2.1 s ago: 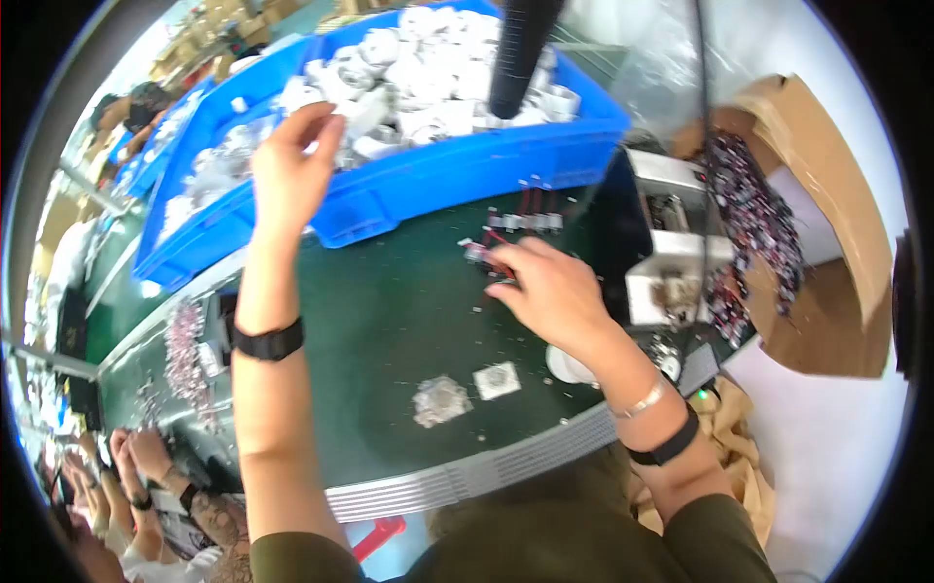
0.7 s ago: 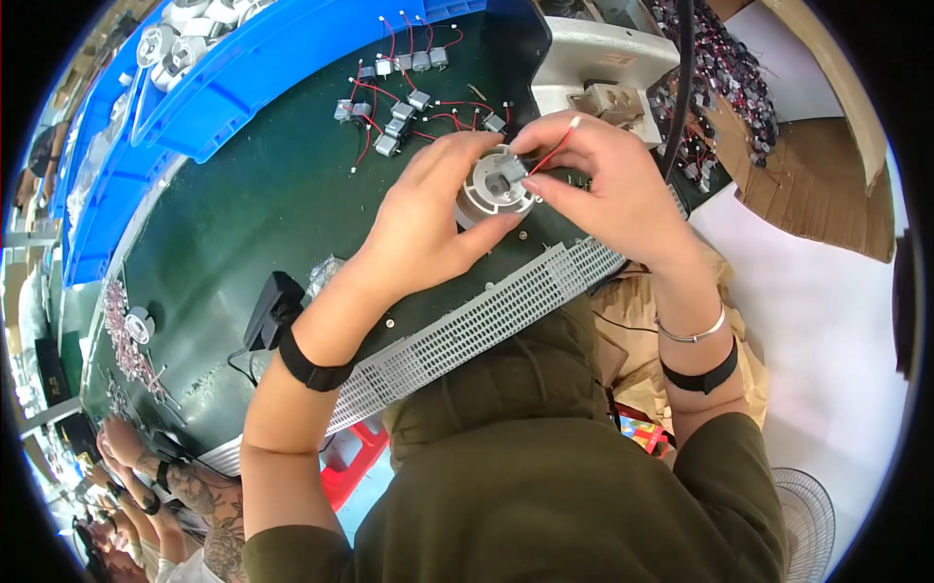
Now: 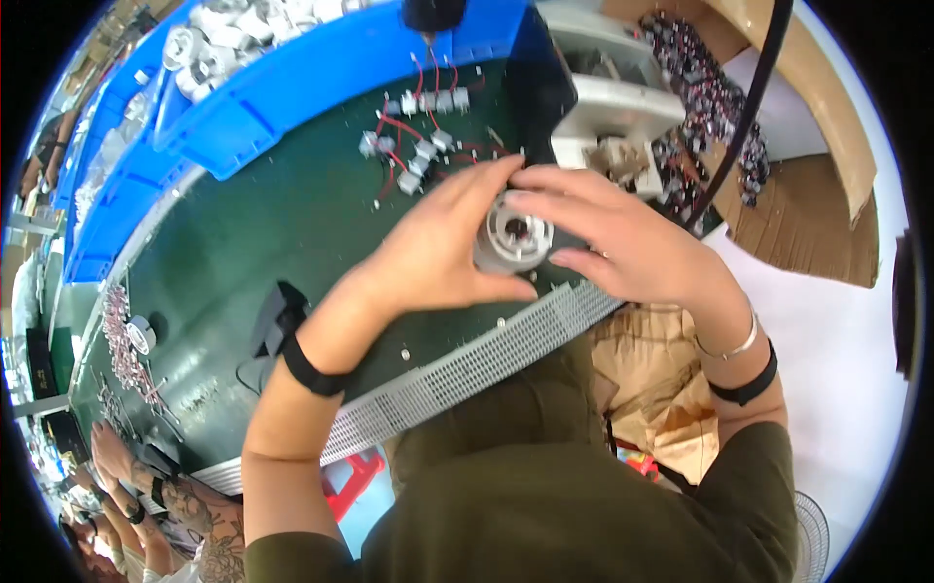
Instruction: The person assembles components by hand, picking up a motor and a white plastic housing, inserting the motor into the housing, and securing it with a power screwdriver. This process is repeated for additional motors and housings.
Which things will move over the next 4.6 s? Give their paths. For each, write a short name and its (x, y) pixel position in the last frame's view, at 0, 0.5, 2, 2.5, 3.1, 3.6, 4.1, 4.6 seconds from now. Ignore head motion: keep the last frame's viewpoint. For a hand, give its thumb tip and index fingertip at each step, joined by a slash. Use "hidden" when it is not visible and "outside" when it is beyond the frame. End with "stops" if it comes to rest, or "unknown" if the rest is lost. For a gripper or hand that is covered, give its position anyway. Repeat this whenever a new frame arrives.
black power screwdriver: (433, 13) (509, 10) (747, 128) (746, 123) (780, 143) (713, 85) (709, 88) (701, 99)
left hand: (519, 286)/(523, 169) (436, 259)/(453, 179) unknown

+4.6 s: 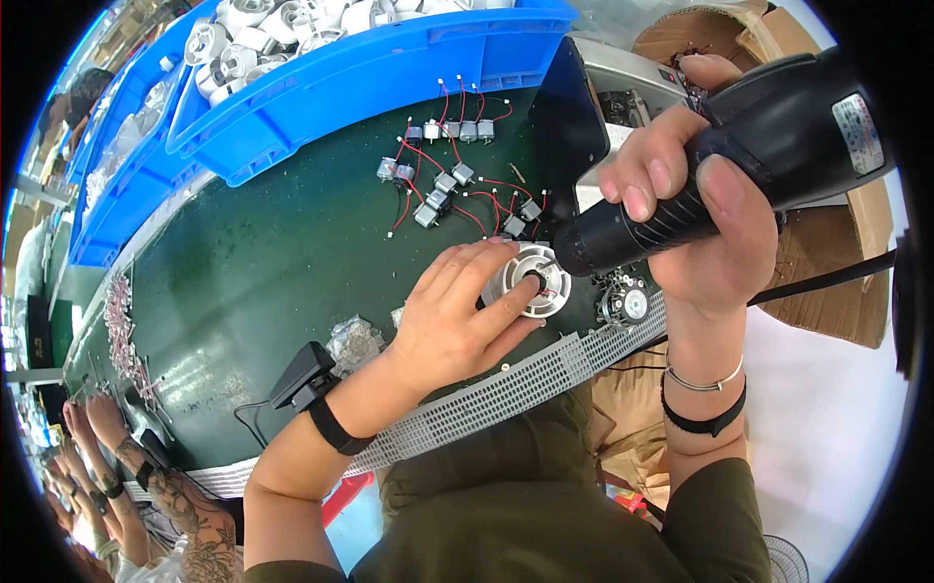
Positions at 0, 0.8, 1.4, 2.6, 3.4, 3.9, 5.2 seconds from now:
black power screwdriver: (737, 160) (735, 156) (732, 168) (765, 167) (754, 183) (753, 197) (716, 172)
left hand: (524, 319)/(531, 280) (528, 318)/(531, 284) (532, 319)/(534, 284) (541, 277)/(543, 249) (539, 275)/(522, 266) (543, 274)/(524, 264) (507, 324)/(512, 289)
right hand: (717, 176)/(660, 47) (709, 169)/(659, 52) (734, 174)/(677, 51) (824, 179)/(721, 2) (857, 229)/outside (852, 232)/(737, 5) (687, 172)/(639, 46)

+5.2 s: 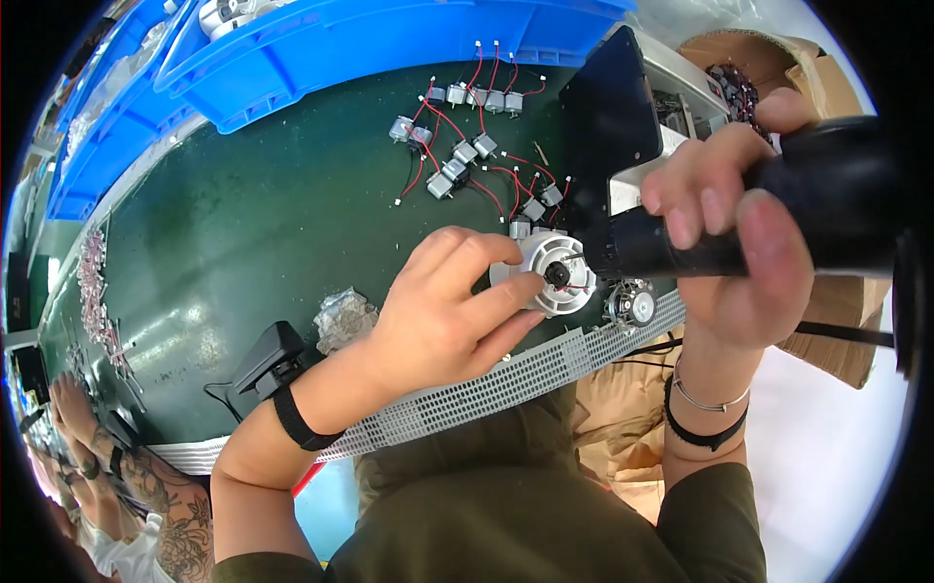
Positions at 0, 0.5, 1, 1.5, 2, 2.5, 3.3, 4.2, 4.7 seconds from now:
black power screwdriver: (766, 204) (768, 200) (822, 240) (756, 115) outside outside outside outside (837, 201)
white round plastic housing: (556, 273) (560, 273) (261, 222) (92, 305) (92, 305) (92, 305) hidden hidden hidden
small motor with red wire: (556, 273) (558, 273) (269, 212) hidden hidden hidden hidden hidden hidden
white round plastic housing: hidden hidden hidden hidden hidden hidden (540, 273) (562, 276) (555, 271)
small motor with red wire: hidden hidden hidden hidden (484, 211) (591, 252) (569, 268) hidden hidden
left hand: (520, 315)/(534, 281) (545, 321)/(551, 278) (295, 243)/(252, 183) (441, 183)/(412, 169) (466, 231)/(471, 159) outside (534, 313)/(551, 226) (556, 291)/(569, 268) (548, 269)/(548, 263)
right hand: (778, 216)/(746, 71) (732, 195)/(729, 89) (839, 277)/(831, 140) (685, 114)/(703, 47) (493, 217)/(487, 174) (587, 275)/(596, 223) (580, 291)/(580, 256) unknown

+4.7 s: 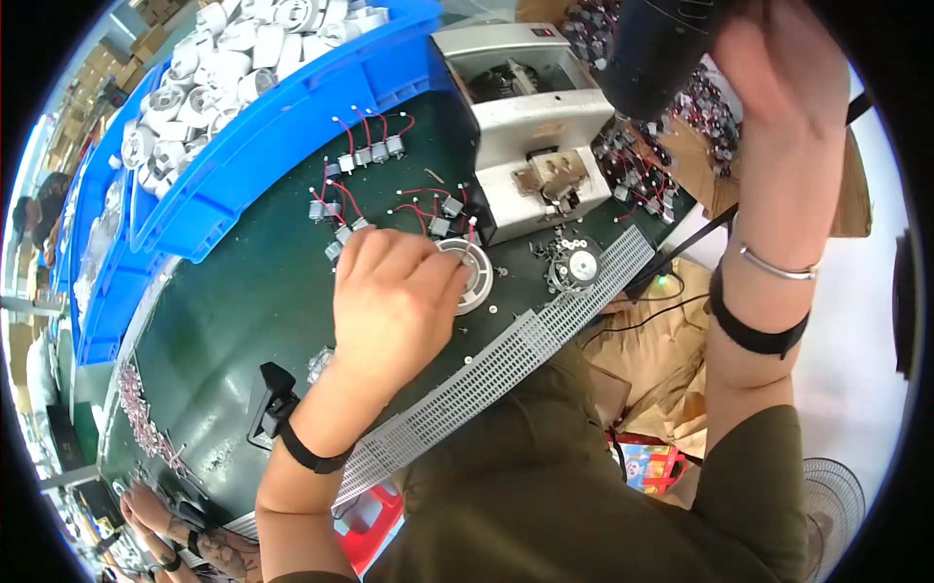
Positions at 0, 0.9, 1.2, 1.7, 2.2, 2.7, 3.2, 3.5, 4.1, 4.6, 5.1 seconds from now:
black power screwdriver: (660, 47) (671, 118) (674, 126) (567, 153) (541, 153) (523, 155) (537, 104) (531, 44) outside stops
white round plastic housing: (460, 275) (456, 280) (456, 281) (459, 276) (463, 275) (465, 276) (447, 279) (215, 332) (186, 390) stops
small motor with red wire: hidden (460, 272) (459, 273) (448, 278) (450, 279) (456, 276) (434, 289) (200, 350) hidden hidden hidden
small motor with red wire: hidden hidden hidden hidden hidden hidden hidden hidden (305, 229) (400, 238) (457, 250)
left hand: (455, 276)/(449, 272) (455, 319)/(452, 282) (456, 319)/(450, 283) (474, 313)/(462, 279) (478, 311)/(465, 279) (481, 314)/(467, 282) (480, 307)/(451, 276) (232, 317)/(193, 300) (319, 233)/(320, 235) (214, 81)/(196, 84) (178, 102)/(157, 108)

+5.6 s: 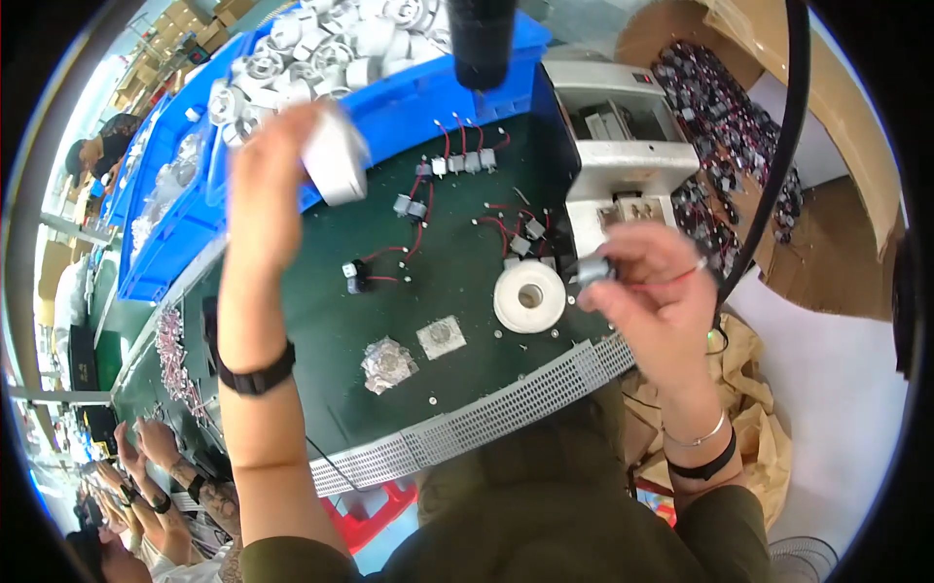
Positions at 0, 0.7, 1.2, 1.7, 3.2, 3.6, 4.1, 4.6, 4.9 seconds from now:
black power screwdriver: (482, 41) (482, 41) (482, 41) (482, 41) (754, 159) (757, 167) (779, 188) (770, 189) (765, 194)
white round plastic housing: (334, 153) (524, 298) (512, 304) (510, 306) (551, 293) (551, 292) (551, 290) (546, 291) (544, 288)
small motor with red wire: (593, 271) (545, 285) (539, 282) (509, 307) (550, 293) (550, 292) stops
left hand: (317, 133)/(336, 124) (532, 327)/(528, 262) (516, 344)/(520, 261) (530, 324)/(521, 269) (525, 321)/(529, 294) unknown
right hand: (595, 287)/(606, 238) (569, 300)/(564, 260) (573, 293)/(577, 254) (547, 300)/(559, 279) (725, 156)/(738, 97) (712, 144)/(727, 96) (712, 173)/(739, 126) (724, 160)/(748, 117) (717, 163)/(744, 120)

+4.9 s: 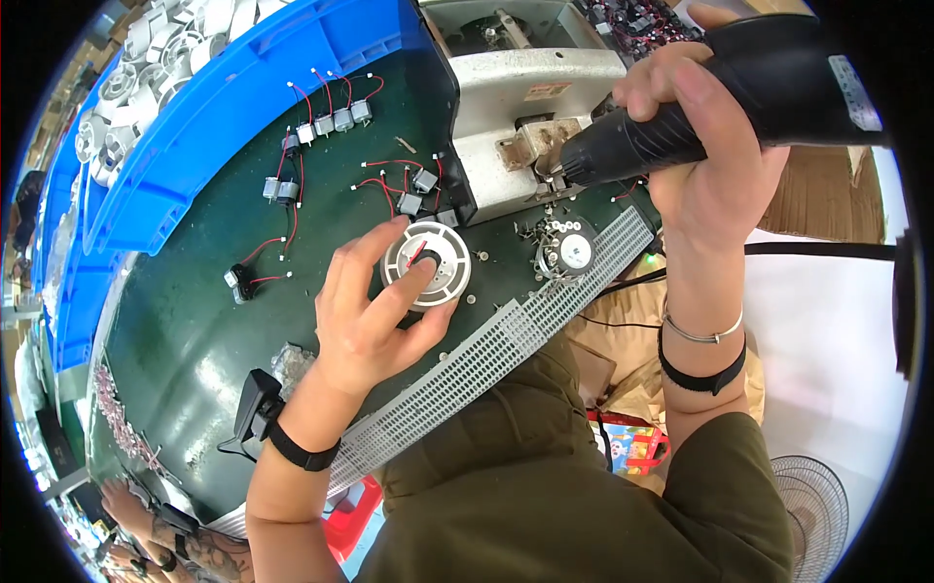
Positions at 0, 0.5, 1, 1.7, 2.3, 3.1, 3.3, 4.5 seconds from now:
black power screwdriver: (722, 102) (734, 172) (631, 131) (566, 123) (702, 71) outside stops
white round plastic housing: (426, 264) (433, 260) (434, 260) (436, 260) (232, 250) (116, 418) stops
small motor with red wire: (426, 262) (412, 273) (404, 273) (394, 273) (163, 319) (97, 436) (93, 446) hidden
small motor with red wire: (235, 275) (235, 275) (235, 275) (235, 275) (227, 264) (215, 246) (253, 254) (472, 241)
small motor with red wire: (241, 293) (241, 293) (241, 293) (241, 293) (241, 293) (219, 244) hidden hidden
right hand: (655, 57)/(684, 12) (801, 158)/(737, 8) (676, 106)/outside (506, 109)/outside unknown

